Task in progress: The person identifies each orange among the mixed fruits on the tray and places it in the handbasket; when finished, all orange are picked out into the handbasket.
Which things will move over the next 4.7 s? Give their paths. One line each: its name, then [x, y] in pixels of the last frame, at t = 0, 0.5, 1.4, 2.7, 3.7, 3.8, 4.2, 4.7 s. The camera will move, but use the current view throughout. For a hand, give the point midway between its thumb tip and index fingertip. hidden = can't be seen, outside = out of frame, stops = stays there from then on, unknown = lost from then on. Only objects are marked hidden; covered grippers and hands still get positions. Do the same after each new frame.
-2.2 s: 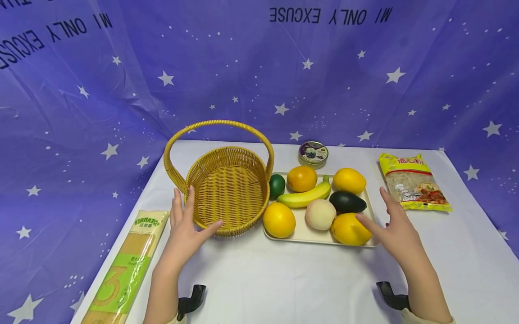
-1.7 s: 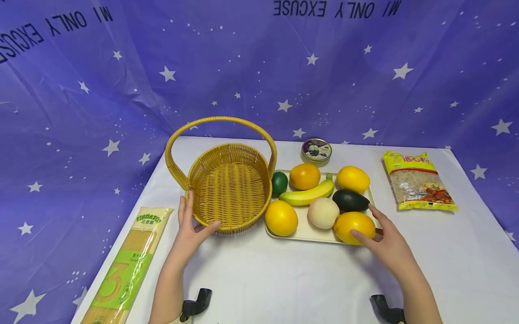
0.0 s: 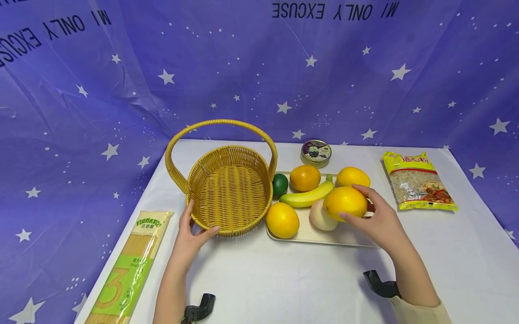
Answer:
yellow-orange oval citrus fruit: [346, 204] [302, 186] [231, 200] [216, 211] stops
right hand: [347, 199] [301, 182] [226, 195] [210, 206] [218, 194] [223, 189] [257, 164] [328, 141]

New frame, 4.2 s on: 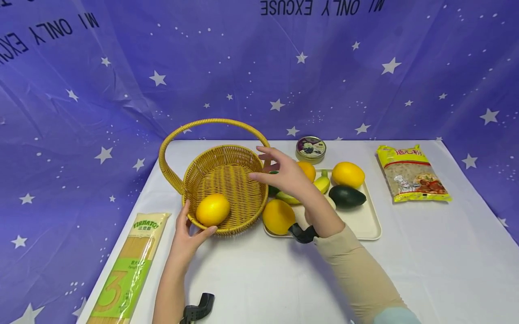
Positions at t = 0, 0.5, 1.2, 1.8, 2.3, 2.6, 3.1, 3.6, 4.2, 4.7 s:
yellow-orange oval citrus fruit: [348, 176] [348, 176] [348, 176] [349, 175] [348, 175] [350, 174] [352, 166] [334, 159] [282, 174] [258, 190]
right hand: [251, 162] [320, 137] [371, 154] [353, 166] [352, 168] [354, 167] [356, 158] [338, 152] [283, 167] [257, 184]

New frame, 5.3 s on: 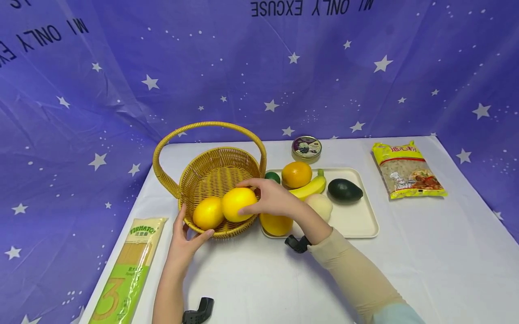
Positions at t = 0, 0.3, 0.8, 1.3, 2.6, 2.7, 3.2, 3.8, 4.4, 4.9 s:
yellow-orange oval citrus fruit: [239, 204] [235, 209] [229, 214] [227, 216] [237, 209] stops
round yellow-orange orange: [277, 221] [277, 221] [277, 221] [277, 221] [277, 221] [277, 221] [276, 219] [276, 219] [277, 220] [277, 206]
right hand: [235, 200] [230, 206] [225, 212] [225, 211] [275, 199] [276, 202] [272, 210] [268, 214] [270, 213] [272, 198]

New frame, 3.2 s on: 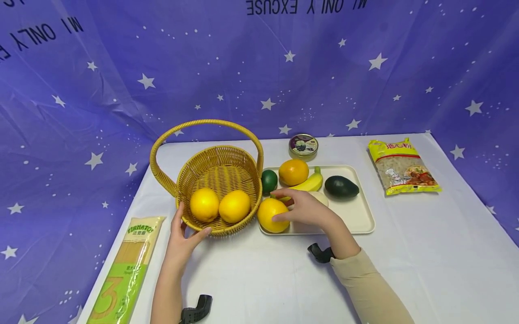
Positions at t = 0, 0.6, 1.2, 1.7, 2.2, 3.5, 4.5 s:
round yellow-orange orange: [273, 215] [273, 215] [274, 215] [274, 201] [242, 180] [222, 178] [216, 184]
right hand: [270, 207] [266, 211] [267, 210] [270, 195] [240, 172] [220, 169] [217, 175]

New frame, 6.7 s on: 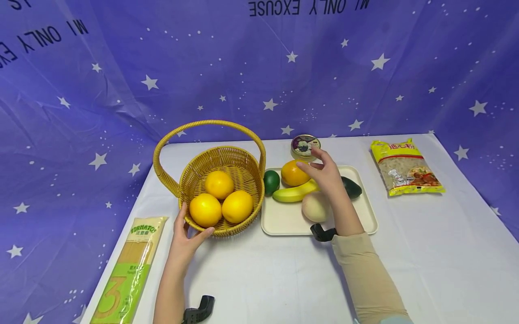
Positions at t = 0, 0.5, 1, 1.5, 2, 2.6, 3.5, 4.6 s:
darker round orange: [295, 174] [295, 174] [294, 173] [294, 172] [295, 170] [294, 163] [268, 168] [236, 177]
right hand: [304, 154] [301, 159] [293, 162] [291, 165] [293, 164] [291, 156] [263, 162] [232, 174]

